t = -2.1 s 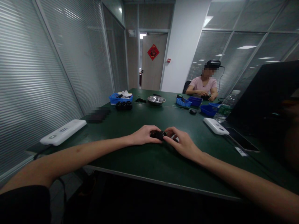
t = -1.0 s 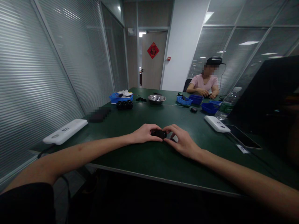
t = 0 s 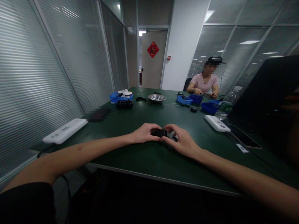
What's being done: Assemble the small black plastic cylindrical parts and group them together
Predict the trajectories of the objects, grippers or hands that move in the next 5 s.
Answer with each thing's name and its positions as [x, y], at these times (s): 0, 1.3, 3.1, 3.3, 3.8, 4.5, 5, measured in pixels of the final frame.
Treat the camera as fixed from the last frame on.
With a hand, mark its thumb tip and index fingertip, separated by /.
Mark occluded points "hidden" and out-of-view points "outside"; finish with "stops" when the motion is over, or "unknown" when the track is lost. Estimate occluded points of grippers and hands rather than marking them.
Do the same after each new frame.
black plastic cylindrical body: [157, 133] [155, 125] [154, 126] [154, 126] [153, 132] stops
left hand: [163, 140]/[163, 133] [159, 129]/[160, 125] unknown

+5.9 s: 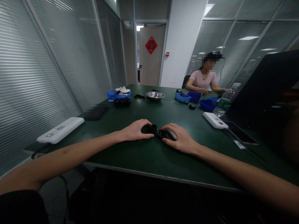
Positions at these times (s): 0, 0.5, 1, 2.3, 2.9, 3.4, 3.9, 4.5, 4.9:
black plastic cylindrical body: [150, 129] [150, 129] [150, 128] [150, 129] [150, 130] [150, 130] [134, 113] [114, 104] [114, 104]
black plastic ring cap: [161, 134] [161, 134] [160, 135] [163, 128] [159, 129] [157, 130] [139, 113] hidden hidden
left hand: [153, 136]/[153, 127] [153, 134]/[153, 128] [153, 134]/[153, 128] [154, 136]/[155, 129] [154, 137]/[157, 131] [155, 138]/[160, 125] [138, 118]/[138, 110] [118, 108]/[113, 102] [118, 107]/[112, 102]
right hand: [164, 139]/[162, 131] [162, 139]/[162, 131] [163, 140]/[161, 129] [165, 134]/[164, 125] [163, 135]/[157, 123] [159, 136]/[151, 124] [160, 138]/[152, 123] [160, 139]/[152, 130] [160, 139]/[153, 130]

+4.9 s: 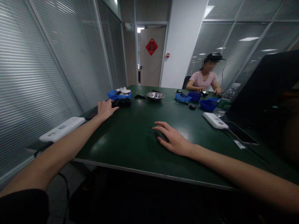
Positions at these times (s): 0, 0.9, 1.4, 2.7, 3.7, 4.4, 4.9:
black plastic cylindrical body: [114, 104] [114, 104] [114, 104] [115, 105] [115, 105] [117, 106] [149, 126]
left hand: [118, 107]/[113, 102] [118, 105]/[113, 101] [118, 106]/[115, 101] [118, 106]/[116, 104] [118, 106]/[116, 105] [121, 107]/[118, 107] [153, 132]/[154, 122]
right hand: [160, 139]/[153, 130] [159, 139]/[153, 131] [175, 123]/[173, 117] stops

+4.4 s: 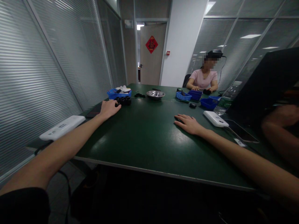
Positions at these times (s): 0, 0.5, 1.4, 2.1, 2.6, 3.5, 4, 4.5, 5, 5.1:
black plastic cylindrical body: [117, 105] [149, 124] [151, 132] [151, 130] stops
black plastic ring cap: hidden [155, 125] [158, 132] [158, 131] stops
left hand: [121, 105]/[118, 106] [153, 130]/[155, 121] [155, 140]/[159, 133] [155, 138]/[157, 131] [155, 138]/[156, 131] [156, 135]/[158, 127] [155, 135]/[157, 127] [156, 135]/[158, 128] [157, 135]/[159, 130] [156, 135]/[158, 130]
right hand: [175, 122]/[175, 116] [175, 122]/[174, 118] [162, 135]/[154, 130] [161, 131]/[160, 127] [161, 133]/[158, 129] [162, 132]/[160, 127] [161, 133]/[160, 127] [161, 134]/[160, 126] stops

